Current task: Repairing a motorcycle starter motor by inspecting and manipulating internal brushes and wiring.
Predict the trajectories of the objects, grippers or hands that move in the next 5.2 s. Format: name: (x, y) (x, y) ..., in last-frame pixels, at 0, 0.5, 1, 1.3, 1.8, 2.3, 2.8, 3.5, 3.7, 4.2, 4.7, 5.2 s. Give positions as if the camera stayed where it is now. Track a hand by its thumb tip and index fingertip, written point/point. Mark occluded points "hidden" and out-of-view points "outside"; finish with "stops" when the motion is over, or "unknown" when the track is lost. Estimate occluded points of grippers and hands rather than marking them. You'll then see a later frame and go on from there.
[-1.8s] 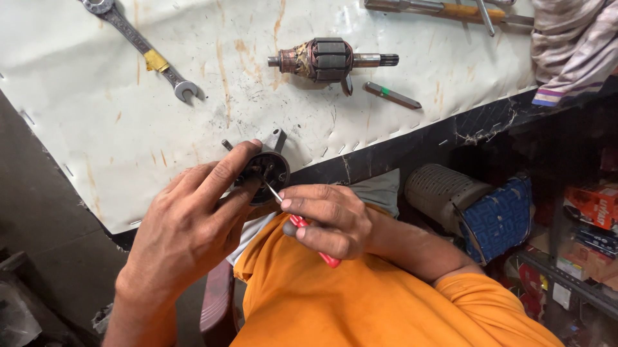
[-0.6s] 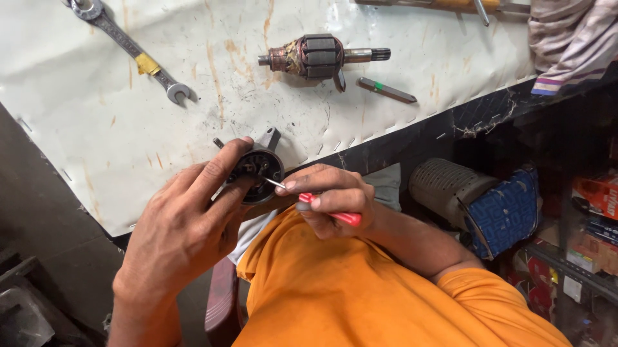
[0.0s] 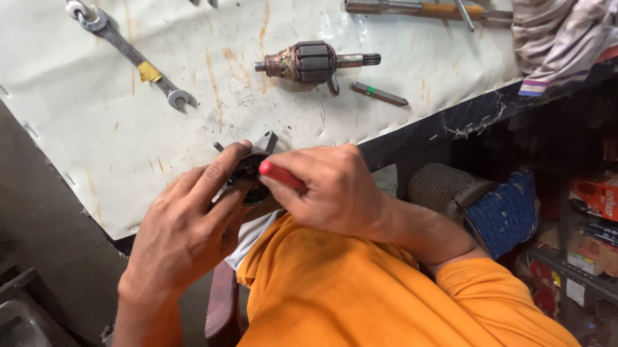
red-handled screwdriver: (283, 177) (275, 179) (282, 173) (309, 181) (331, 208) (326, 206) (313, 236) (315, 196) (319, 185) (317, 192) (318, 196) (315, 199)
left hand: (238, 205)/(239, 187) (238, 208)/(243, 188) (236, 207)/(239, 187) (236, 208)/(245, 178) (234, 205)/(247, 175) (239, 203)/(250, 175) (239, 203)/(247, 175) (235, 202)/(245, 169) (235, 201)/(245, 173) (237, 200)/(248, 173) (254, 205)/(250, 166) (248, 194)/(255, 163)
right hand: (261, 180)/(267, 166) (261, 172)/(262, 162) (265, 171)/(267, 160) (285, 174)/(286, 165) (312, 219)/(307, 198) (311, 216)/(309, 190) (287, 244)/(294, 218) (286, 197)/(291, 182) (293, 182)/(297, 175) (300, 213)/(290, 184) (302, 204)/(294, 185) (297, 208)/(292, 186)

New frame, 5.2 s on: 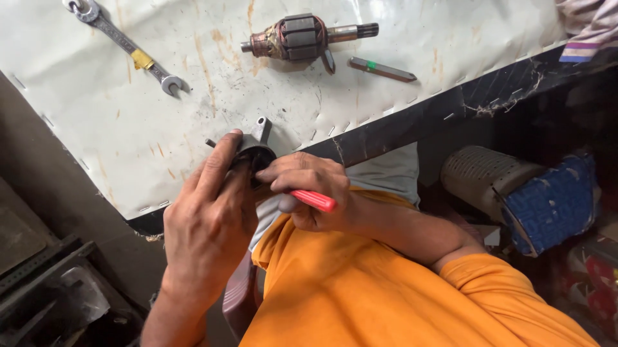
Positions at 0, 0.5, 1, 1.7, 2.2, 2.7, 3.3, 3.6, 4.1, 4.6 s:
red-handled screwdriver: (301, 195) (299, 189) (297, 167) (303, 150) (298, 152) (301, 155) (299, 147) (299, 154) (300, 161) (300, 169)
round starter motor brush housing: (251, 164) (251, 167) (244, 163) (244, 153) (243, 153) (252, 161) (257, 156) (256, 169) (251, 170) (247, 169)
left hand: (241, 188)/(245, 156) (248, 195)/(237, 162) (241, 173)/(240, 167) (242, 157)/(238, 149) (241, 152)/(238, 152) (237, 155)/(232, 158) (231, 170)/(234, 153) (234, 172)/(238, 159) (237, 165)/(233, 154) (237, 166)/(230, 157)
right hand: (279, 204)/(278, 180) (274, 196)/(276, 177) (275, 174)/(271, 164) (282, 156)/(276, 147) (276, 161)/(271, 150) (279, 164)/(271, 150) (275, 159)/(272, 148) (279, 166)/(277, 157) (280, 170)/(274, 160) (277, 182)/(272, 169)

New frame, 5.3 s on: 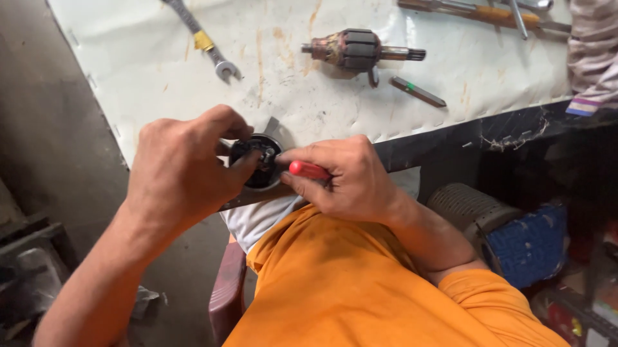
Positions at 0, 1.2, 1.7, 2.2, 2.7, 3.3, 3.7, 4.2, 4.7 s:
red-handled screwdriver: (312, 171) (287, 173) (289, 167) (294, 165) (292, 181) (295, 170) (297, 174) (286, 187) (296, 173)
left hand: (255, 150)/(242, 132) (247, 144)/(231, 142) (239, 147)/(229, 148) (242, 146)/(233, 143) (240, 151)/(232, 141) (238, 154)/(229, 144) (239, 159)/(230, 146) (234, 148)/(227, 152) (239, 148)/(229, 152)
right hand: (287, 175)/(284, 155) (276, 172)/(263, 157) (271, 179)/(260, 159) (276, 169)/(268, 160) (275, 177)/(280, 158) (280, 170)/(265, 160) (287, 171)/(262, 162) (270, 196)/(258, 158) (277, 182)/(260, 159)

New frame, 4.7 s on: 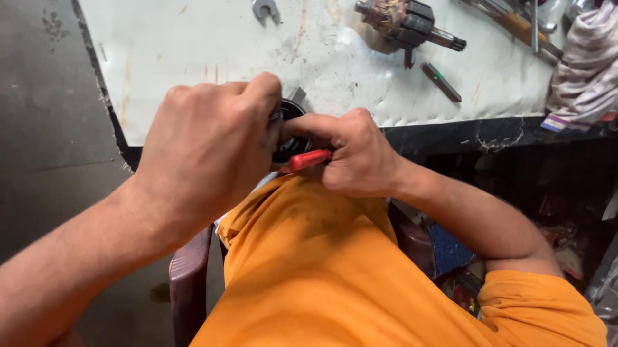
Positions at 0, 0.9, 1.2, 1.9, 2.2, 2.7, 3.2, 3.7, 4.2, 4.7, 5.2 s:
red-handled screwdriver: (318, 157) (302, 183) (299, 176) (304, 182) (311, 184) (314, 180) (411, 167) (335, 157) (371, 135) (289, 189) (304, 181)
round starter motor brush housing: (288, 131) (271, 159) (273, 154) (280, 153) (285, 154) (276, 160) (271, 157) (264, 162) stops
left hand: (265, 115)/(253, 117) (237, 138)/(238, 139) (252, 148)/(242, 137) (250, 143)/(241, 139) (248, 145)/(248, 138) (254, 150)/(246, 128) (263, 151)/(241, 134) (255, 155)/(240, 137) (259, 157)/(242, 140) (251, 159)/(244, 140) (251, 163)/(237, 140)
right hand: (292, 162)/(280, 133) (300, 179)/(284, 163) (290, 180)/(278, 159) (300, 175)/(285, 159) (283, 182)/(283, 156) (293, 168)/(280, 160) (424, 183)/(400, 160) (312, 181)/(306, 151) (348, 156)/(335, 156) (278, 184)/(271, 164) (281, 167)/(275, 160)

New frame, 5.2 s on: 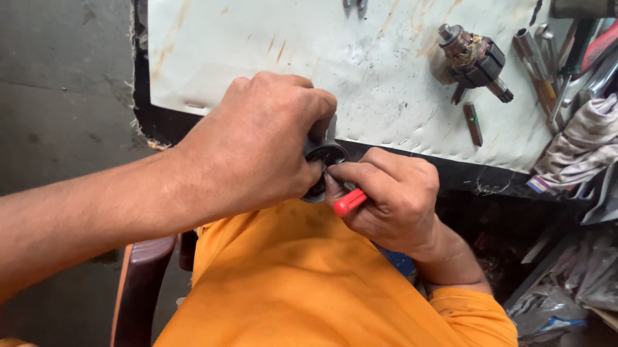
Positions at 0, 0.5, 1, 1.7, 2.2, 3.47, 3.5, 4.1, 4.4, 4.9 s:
red-handled screwdriver: (355, 198) (349, 195) (376, 185) (425, 179) (443, 155) (503, 60) (501, 64) (479, 120) (493, 97) (460, 113)
round starter motor brush housing: (323, 169) (326, 164) (335, 154) (382, 48) (379, 41) (373, 41) (373, 41) (379, 40) (371, 47) (367, 44)
left hand: (311, 164)/(308, 137) (306, 147)/(306, 129) (320, 139)/(317, 118) (387, 23)/outside (381, 16)/outside (368, 20)/outside (369, 20)/outside (374, 21)/outside (359, 17)/outside (364, 28)/(386, 0)
right hand: (333, 175)/(336, 169) (327, 175)/(330, 167) (350, 180)/(349, 165) (403, 169)/(434, 155) (410, 128)/(454, 113) (458, 79)/(470, 45) (458, 83)/(470, 46) (459, 136)/(449, 79) (453, 126)/(455, 79) (423, 145)/(428, 105)

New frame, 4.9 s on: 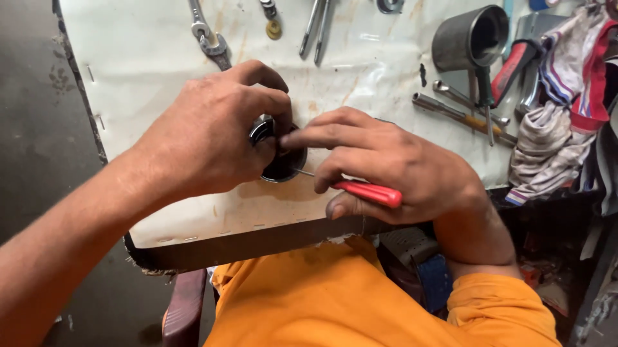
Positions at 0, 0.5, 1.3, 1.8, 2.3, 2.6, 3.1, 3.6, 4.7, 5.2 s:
red-handled screwdriver: (346, 185) (342, 195) (342, 182) (321, 160) (310, 172) (300, 178) (312, 190) (326, 211) (300, 220) (319, 240)
round starter motor brush housing: (279, 152) (284, 144) (282, 149) (284, 150) (285, 152) (285, 151) (287, 167) (296, 162) (290, 167) (292, 191)
left hand: (273, 144)/(279, 123) (278, 132)/(268, 87) (271, 151)/(269, 85) (266, 145)/(264, 82) (271, 150)/(264, 83) (265, 150)/(264, 81) (274, 157)/(270, 116) (269, 172)/(273, 149) (288, 153)/(291, 139) (279, 182)/(244, 176)
right hand: (326, 219)/(325, 186) (323, 237)/(321, 193) (319, 215)/(325, 185) (308, 158)/(299, 145) (299, 172)/(285, 157) (299, 173)/(285, 159) (309, 189)/(288, 177) (308, 194)/(304, 179) (295, 207)/(297, 196) (308, 246)/(319, 214)

